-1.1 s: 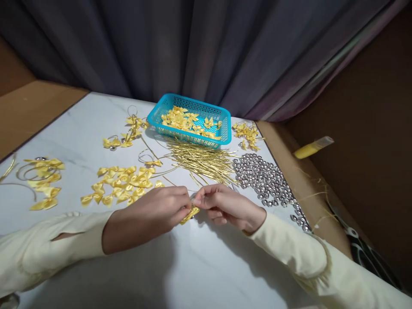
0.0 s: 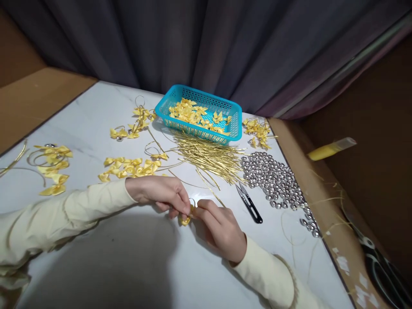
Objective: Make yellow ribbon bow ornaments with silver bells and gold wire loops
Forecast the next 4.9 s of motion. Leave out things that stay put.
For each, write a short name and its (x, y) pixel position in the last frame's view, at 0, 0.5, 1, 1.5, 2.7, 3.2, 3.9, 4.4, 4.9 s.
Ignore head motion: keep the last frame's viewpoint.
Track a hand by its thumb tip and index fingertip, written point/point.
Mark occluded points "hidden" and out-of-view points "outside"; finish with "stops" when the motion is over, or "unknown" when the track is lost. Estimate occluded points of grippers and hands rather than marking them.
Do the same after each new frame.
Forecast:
yellow ribbon bow with gold wire loop: (187, 216) (192, 213) (193, 213) (193, 214) (192, 214) (193, 209) (200, 211) (203, 213) (208, 216)
left hand: (211, 215)/(206, 218) (215, 208)/(210, 216) (215, 205)/(211, 215) (216, 205)/(213, 214) (215, 206)/(212, 214) (209, 192)/(211, 189) (218, 212)/(214, 212) (218, 210)/(216, 215) (218, 211)/(222, 217)
right hand: (225, 215)/(211, 213) (223, 212)/(213, 213) (222, 211)/(213, 212) (221, 212)/(213, 212) (218, 208)/(214, 206) (213, 212)/(217, 205) (221, 212)/(221, 214) (229, 205)/(231, 213) (229, 207)/(237, 224)

